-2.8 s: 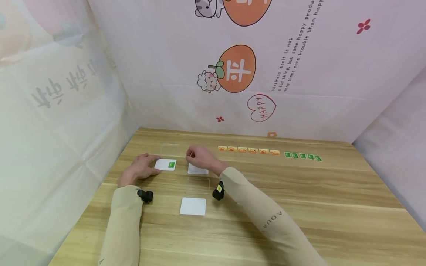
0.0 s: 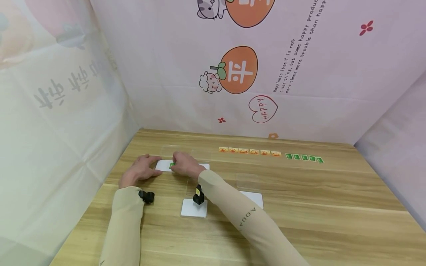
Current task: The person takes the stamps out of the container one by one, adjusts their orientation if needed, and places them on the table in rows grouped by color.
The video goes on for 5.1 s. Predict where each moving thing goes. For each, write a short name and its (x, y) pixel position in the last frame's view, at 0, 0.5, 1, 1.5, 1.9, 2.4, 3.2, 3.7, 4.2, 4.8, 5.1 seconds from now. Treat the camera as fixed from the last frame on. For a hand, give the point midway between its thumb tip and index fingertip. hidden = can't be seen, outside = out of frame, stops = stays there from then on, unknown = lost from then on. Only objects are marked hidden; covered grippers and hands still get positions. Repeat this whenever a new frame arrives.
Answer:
green postage stamp: (172, 166) (172, 166) (171, 167) (174, 167) (179, 166) (184, 168) (192, 167) (199, 167) (206, 165) (215, 167) (219, 167)
right hand: (177, 166) (177, 166) (177, 165) (180, 165) (184, 165) (190, 166) (199, 166) (205, 166) (211, 164) (221, 165) (225, 166)

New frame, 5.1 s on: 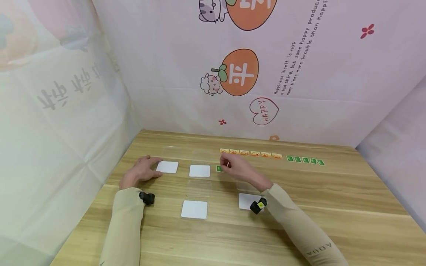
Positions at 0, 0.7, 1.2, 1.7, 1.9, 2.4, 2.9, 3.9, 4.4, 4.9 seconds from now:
green postage stamp: (220, 168) (226, 164) (233, 158) (238, 155) (239, 155) (246, 152) (250, 151) (261, 151) (270, 151) (278, 152)
right hand: (225, 167) (232, 162) (239, 156) (243, 154) (245, 153) (252, 151) (256, 149) (267, 149) (276, 150) (284, 150)

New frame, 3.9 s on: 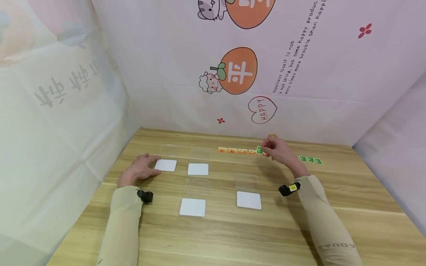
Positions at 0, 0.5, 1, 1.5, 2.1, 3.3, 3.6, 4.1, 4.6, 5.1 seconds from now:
green postage stamp: (260, 149) (268, 150) (277, 151) (286, 153) (293, 153) (307, 156) (310, 157) (314, 158) (318, 159) (322, 159)
right hand: (266, 148) (274, 149) (282, 149) (292, 150) (298, 150) (311, 151) (315, 152) (319, 153) (323, 155) (328, 155)

